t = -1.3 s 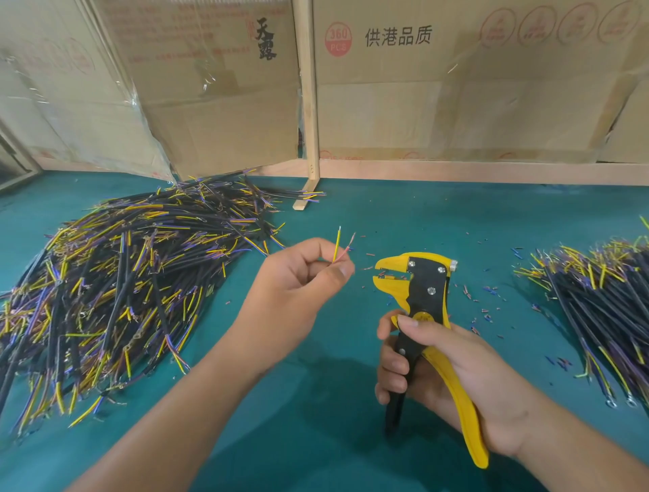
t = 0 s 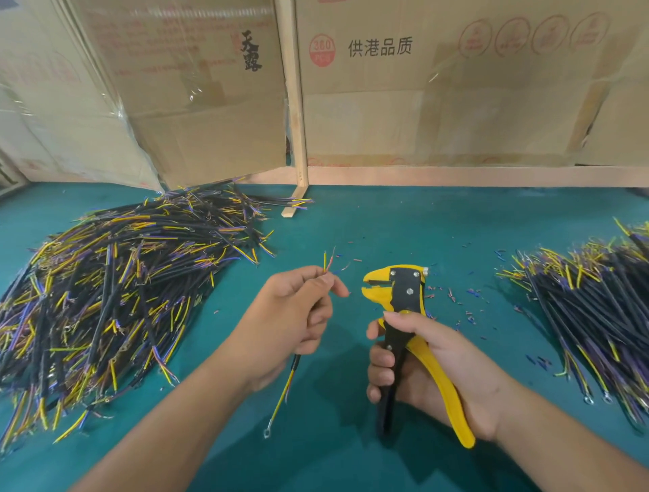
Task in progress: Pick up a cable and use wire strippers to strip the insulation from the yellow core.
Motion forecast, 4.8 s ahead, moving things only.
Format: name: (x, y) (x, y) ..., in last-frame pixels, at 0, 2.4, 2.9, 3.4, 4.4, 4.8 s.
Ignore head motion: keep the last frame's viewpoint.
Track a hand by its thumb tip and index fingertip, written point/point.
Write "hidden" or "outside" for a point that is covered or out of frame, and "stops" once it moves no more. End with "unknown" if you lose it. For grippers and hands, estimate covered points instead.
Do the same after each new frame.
black cable with yellow and purple cores: (299, 347) (507, 342) (581, 316) hidden hidden hidden
left hand: (329, 276)/(344, 298) (511, 281)/(501, 277) (561, 242)/(561, 262) (515, 248)/(522, 241) (167, 251)/(157, 253) (200, 242)/(181, 242)

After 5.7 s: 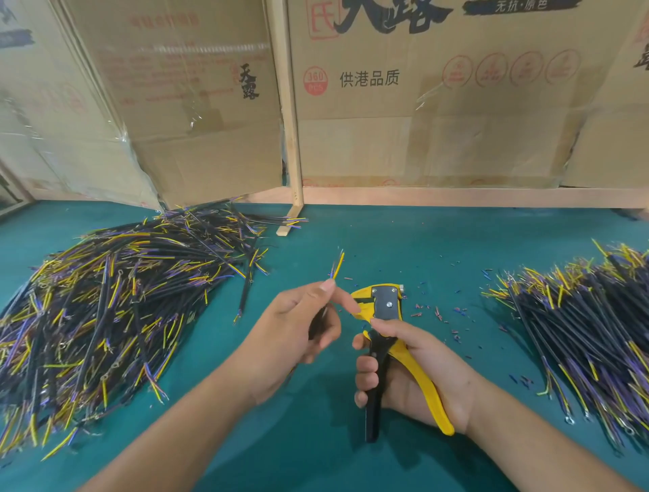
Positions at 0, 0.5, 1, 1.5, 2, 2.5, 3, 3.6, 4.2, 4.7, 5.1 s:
yellow and black wire stripper: (386, 340) (386, 340) (386, 340) (386, 340) (390, 335) (391, 336) (390, 342) (390, 346) (400, 339) (398, 333) (388, 341)
black cable with yellow and purple cores: (315, 325) (315, 330) (310, 315) (307, 314) (295, 303) (303, 310) (305, 311) (310, 315) (314, 310) (315, 290) (322, 296)
left hand: (331, 279)/(354, 312) (330, 289)/(358, 297) (324, 284)/(327, 274) (325, 288)/(325, 280) (314, 298)/(321, 290) (338, 310)/(319, 307) (338, 314)/(324, 307) (325, 314)/(328, 307) (324, 310)/(329, 304) (315, 291)/(322, 294) (323, 298)/(332, 300)
right hand: (363, 325)/(352, 350) (363, 321)/(352, 347) (361, 325)/(354, 351) (362, 325)/(351, 350) (368, 326)/(353, 347) (359, 319)/(345, 342) (362, 346)/(349, 361) (355, 352)/(351, 373) (360, 340)/(357, 365) (366, 336)/(352, 345) (359, 354)/(343, 361)

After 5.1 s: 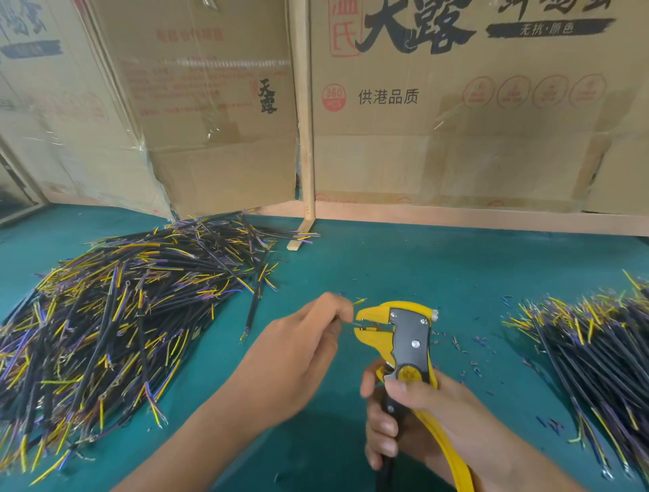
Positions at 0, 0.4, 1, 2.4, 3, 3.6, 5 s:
left hand: (338, 324)/(348, 326) (344, 333)/(350, 328) (349, 333)/(348, 329) unknown
right hand: (378, 391)/(358, 394) (376, 394)/(357, 399) (376, 390)/(356, 371) unknown

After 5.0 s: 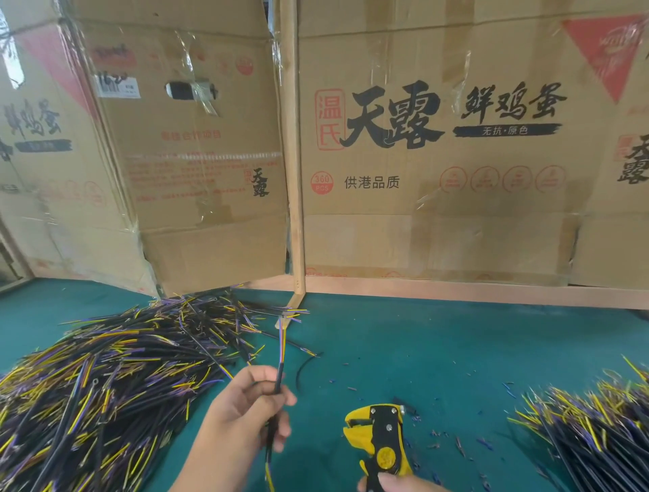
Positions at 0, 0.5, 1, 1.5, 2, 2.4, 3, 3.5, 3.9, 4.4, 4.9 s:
yellow and black wire stripper: hidden hidden (382, 473) (381, 479) (381, 478) (379, 484) (379, 486) (378, 484) stops
black cable with yellow and purple cores: hidden hidden (270, 450) (291, 393) (293, 429) (295, 422) (302, 431) (306, 433) (316, 432) (321, 445) (315, 455)

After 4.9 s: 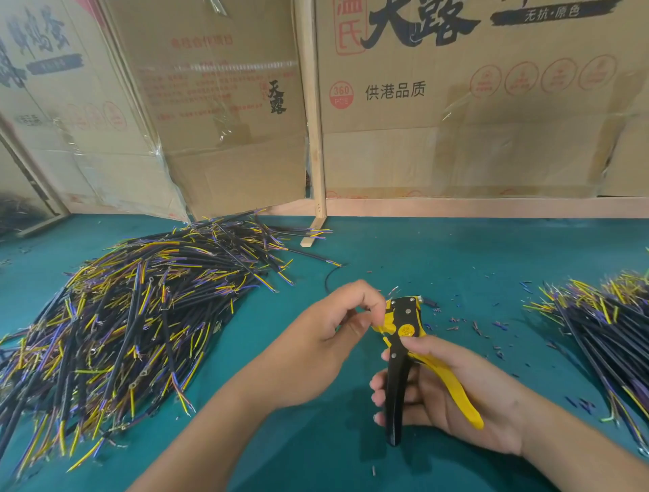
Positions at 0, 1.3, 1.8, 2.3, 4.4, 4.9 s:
yellow and black wire stripper: (406, 341) (422, 334) (420, 341) (418, 348) hidden hidden
black cable with yellow and purple cores: (353, 317) (339, 313) (339, 313) (339, 314) hidden hidden
left hand: (365, 314)/(378, 326) (355, 330)/(356, 300) stops
right hand: (392, 345)/(379, 360) (410, 357)/(375, 346) unknown

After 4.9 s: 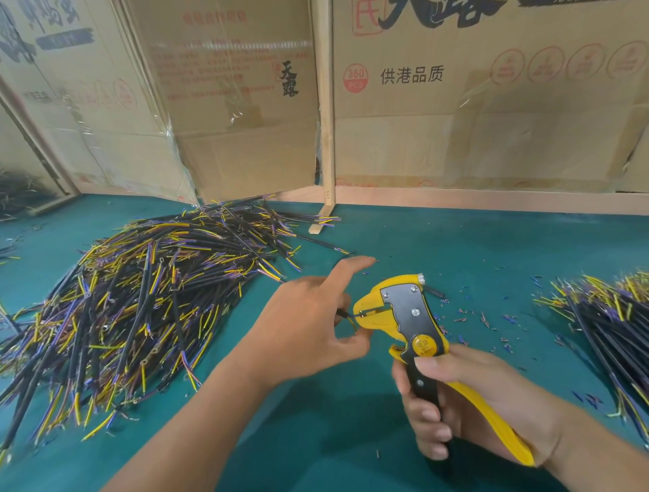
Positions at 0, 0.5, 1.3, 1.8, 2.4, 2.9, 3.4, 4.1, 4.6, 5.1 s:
yellow and black wire stripper: hidden hidden (470, 307) (442, 312) (443, 315) (466, 329) (443, 317) stops
black cable with yellow and purple cores: hidden (340, 313) (325, 303) (315, 288) (390, 296) (572, 285) hidden hidden hidden hidden
black cable with yellow and purple cores: hidden hidden hidden hidden hidden hidden hidden hidden (349, 289) (372, 306)

